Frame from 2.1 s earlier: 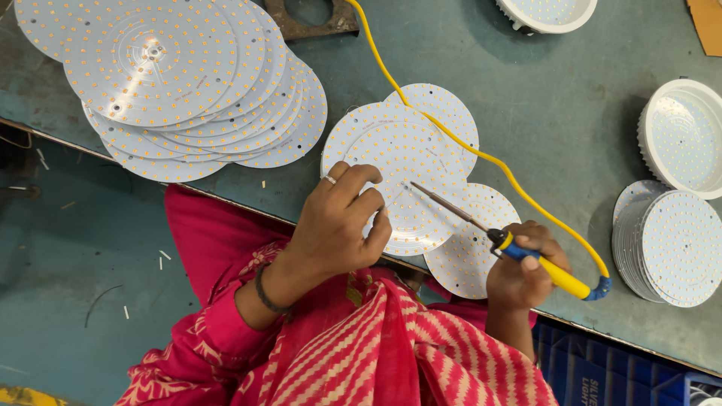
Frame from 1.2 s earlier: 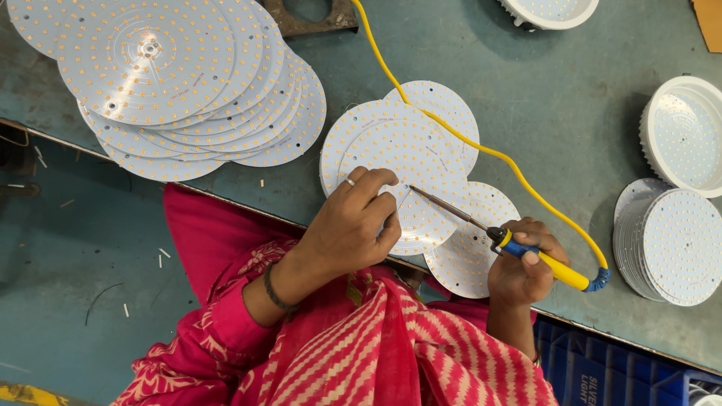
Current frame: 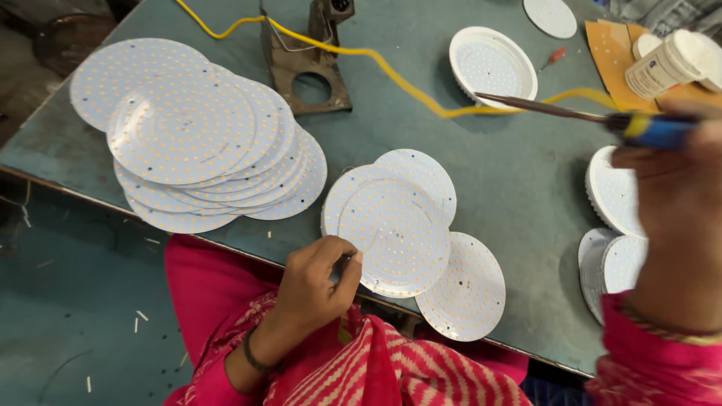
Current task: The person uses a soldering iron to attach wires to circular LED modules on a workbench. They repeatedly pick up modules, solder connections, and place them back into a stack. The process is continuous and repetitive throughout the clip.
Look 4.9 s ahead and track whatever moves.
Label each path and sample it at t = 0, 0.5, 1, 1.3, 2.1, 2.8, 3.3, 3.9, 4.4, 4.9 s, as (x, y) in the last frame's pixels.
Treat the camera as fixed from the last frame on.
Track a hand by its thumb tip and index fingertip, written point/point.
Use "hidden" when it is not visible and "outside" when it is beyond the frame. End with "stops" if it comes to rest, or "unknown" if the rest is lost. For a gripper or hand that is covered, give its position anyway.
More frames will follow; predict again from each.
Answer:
yellow and blue soldering iron: (620, 124) (557, 262) (523, 245) (501, 273) (456, 276) (463, 275) (514, 257) (470, 260) (456, 266) (449, 266)
thin solder wire: (367, 247) (366, 243) (366, 239) (365, 237) (367, 234) hidden hidden hidden (358, 238) (357, 235)
round white LED board: (394, 236) (401, 231) (375, 217) (371, 223) (371, 223) (371, 223) (297, 250) (198, 123) stops
left hand: (360, 254)/(354, 253) (384, 303)/(381, 299) (369, 274)/(358, 270) (360, 250)/(352, 245) (360, 247)/(354, 241) (355, 257)/(346, 253) (200, 282)/(206, 279) (326, 228)/(320, 226) (350, 249)/(339, 245) (350, 242)/(341, 238)
right hand: (707, 141)/(675, 130) (614, 280)/(585, 267) (573, 279)/(556, 252) (558, 301)/(541, 278) (484, 295)/(476, 277) (494, 300)/(485, 281) (553, 288)/(544, 270) (507, 280)/(494, 263) (491, 280)/(476, 267) (483, 278)/(469, 264)

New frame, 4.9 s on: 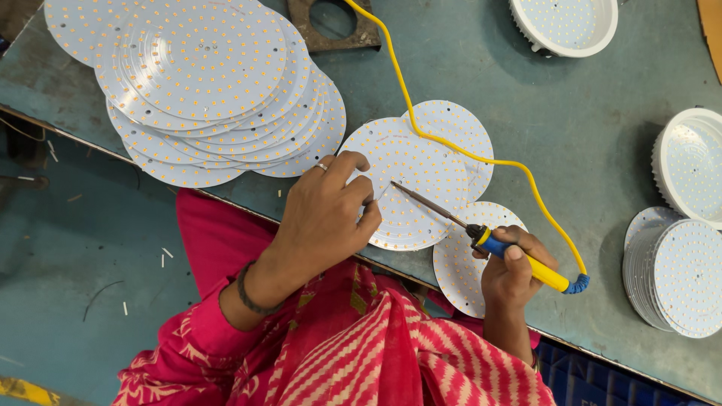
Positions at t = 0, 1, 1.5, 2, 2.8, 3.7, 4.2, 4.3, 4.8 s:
yellow and blue soldering iron: (477, 233) (493, 233) (485, 232) (484, 231) (483, 234) (510, 235) (564, 205) (562, 201) (490, 189)
thin solder wire: (381, 194) (389, 184) (398, 184) (399, 184) (399, 181) hidden hidden hidden hidden
round white LED board: (402, 183) (402, 183) (402, 183) (402, 183) (402, 183) (385, 193) (163, 15) (148, 3) (175, 39)
left hand: (373, 201)/(363, 196) (378, 193)/(367, 190) (393, 191)/(382, 187) (394, 193)/(383, 189) (392, 183)/(386, 180) (333, 216)/(341, 195) (91, 74)/(99, 85) (120, 61)/(118, 59) (367, 219)/(373, 200)
right hand: (515, 251)/(501, 234) (526, 255)/(513, 235) (520, 251)/(507, 232) (519, 253)/(506, 232) (516, 254)/(503, 235) (548, 262)/(537, 241) (598, 258)/(589, 220) (583, 259)/(586, 218) (467, 242)/(474, 213)

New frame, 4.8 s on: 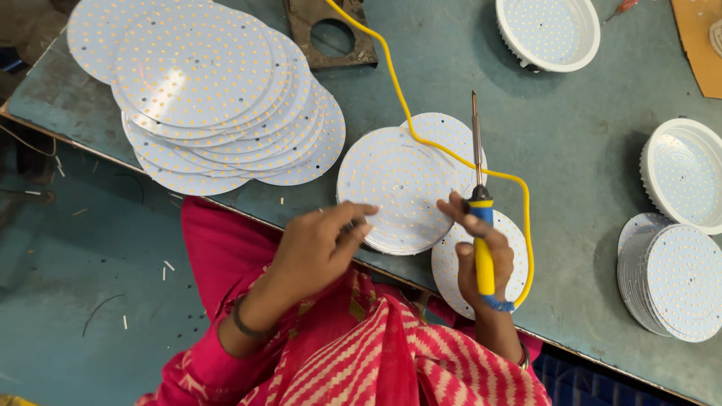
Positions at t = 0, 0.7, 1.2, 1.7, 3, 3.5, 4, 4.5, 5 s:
yellow and blue soldering iron: (481, 197) (456, 217) (485, 207) (487, 204) (503, 229) (476, 227) stops
thin solder wire: hidden (412, 249) (400, 238) (401, 236) (368, 217) stops
left hand: (365, 228)/(371, 211) (400, 250)/(399, 251) (359, 234)/(364, 235) (360, 238)/(363, 241) (336, 243)/(329, 243) (335, 242)/(327, 242) (336, 239)/(328, 239) stops
right hand: (461, 249)/(467, 221) (421, 254)/(457, 253) (445, 243)/(481, 241) (448, 239)/(483, 238) (541, 248)/(530, 228) (507, 243)/(500, 223) (499, 247)/(492, 224) (495, 253)/(492, 233) (502, 249)/(495, 232)

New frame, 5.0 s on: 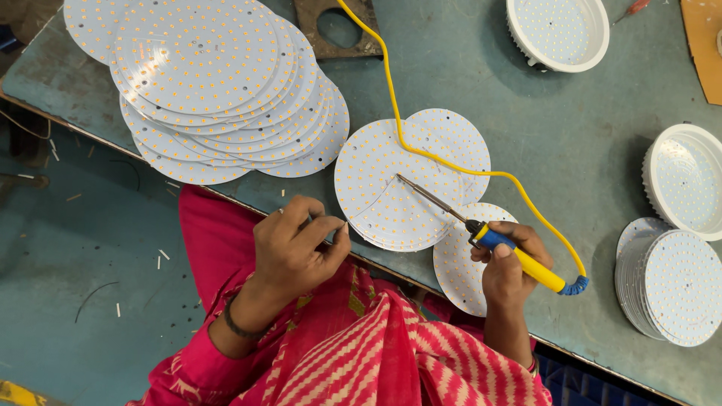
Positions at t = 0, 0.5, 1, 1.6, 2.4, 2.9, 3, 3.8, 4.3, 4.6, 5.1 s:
yellow and blue soldering iron: (476, 229) (479, 222) (487, 219) (490, 216) (503, 221) (504, 221) (502, 222) (494, 229) stops
left hand: (343, 225)/(335, 226) (348, 221)/(339, 221) (348, 224)/(341, 221) (346, 226)/(336, 225) (352, 221)/(344, 221) (355, 217)/(349, 219) (355, 216)/(349, 218) (359, 214)/(351, 215) (359, 214)/(353, 215) (361, 212)/(355, 214) (365, 210)/(360, 211)
right hand: (503, 246)/(495, 229) (510, 233)/(501, 219) (520, 229)/(509, 215) (523, 226)/(512, 213) (539, 234)/(527, 220) (543, 230)/(527, 218) (541, 230)/(526, 218) (528, 242)/(515, 226) stops

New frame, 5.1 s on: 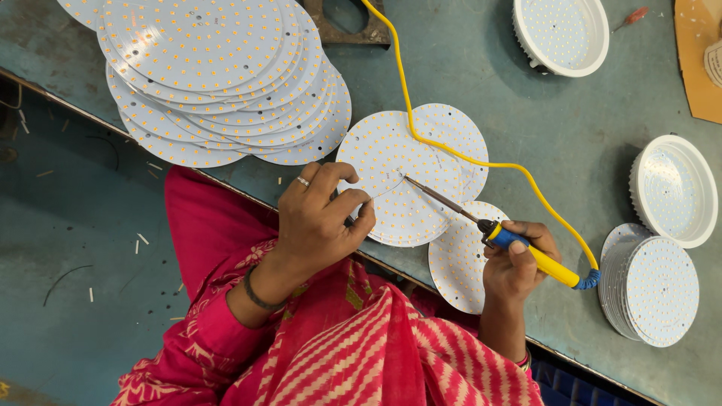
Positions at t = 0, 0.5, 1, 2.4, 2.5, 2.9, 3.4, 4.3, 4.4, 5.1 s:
yellow and blue soldering iron: (489, 229) (490, 227) (487, 228) (558, 216) (561, 213) (542, 210) (469, 222) (453, 221) (452, 221) (468, 224)
thin solder wire: (388, 191) (387, 193) (386, 190) (303, 151) (278, 142) outside (382, 188) (379, 187) (379, 186) (383, 178)
round white LED board: (399, 176) (399, 176) (399, 176) (346, 174) (335, 167) outside (261, 35) stops
left hand: (367, 201)/(362, 201) (365, 202)/(359, 203) (365, 202)/(360, 201) (277, 186)/(282, 192) (260, 181)/(267, 183) (160, 50)/(160, 28) (356, 203)/(348, 203) (357, 197)/(351, 199) (358, 197)/(353, 197) (361, 191)/(356, 192)
right hand: (521, 245)/(510, 228) (523, 243)/(512, 226) (521, 245)/(508, 227) (593, 241)/(585, 225) (595, 238)/(585, 224) (569, 235)/(562, 220) (500, 238)/(485, 225) (482, 234)/(471, 218) (481, 235)/(471, 219) (497, 242)/(485, 226)

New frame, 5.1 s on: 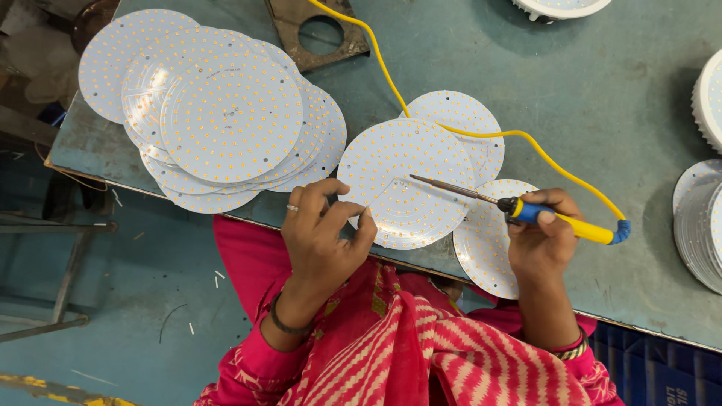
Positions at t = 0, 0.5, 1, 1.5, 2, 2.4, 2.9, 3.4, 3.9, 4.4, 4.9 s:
yellow and blue soldering iron: (509, 205) (497, 210) (497, 211) (514, 206) (560, 192) (569, 189) (581, 170) (572, 178) (492, 205) (481, 213) (476, 220)
round white LED board: (406, 183) (406, 183) (406, 183) (403, 181) (247, 171) (204, 103) (232, 101) (303, 89) stops
left hand: (364, 211)/(357, 214) (375, 211)/(370, 213) (380, 206)/(375, 207) (352, 234)/(359, 216) (161, 231)/(155, 226) (180, 183)/(177, 182) (215, 185)/(218, 174) (272, 171)/(264, 179) (367, 223)/(360, 221) (367, 216)/(362, 216) (369, 209)/(364, 210)
right hand: (546, 217)/(530, 202) (536, 218)/(520, 204) (535, 219)/(521, 204) (557, 216)/(537, 205) (609, 208)/(588, 197) (620, 206)/(601, 194) (623, 191)/(606, 187) (612, 193)/(596, 191) (530, 217)/(515, 203) (515, 224)/(501, 207) (504, 235)/(497, 216)

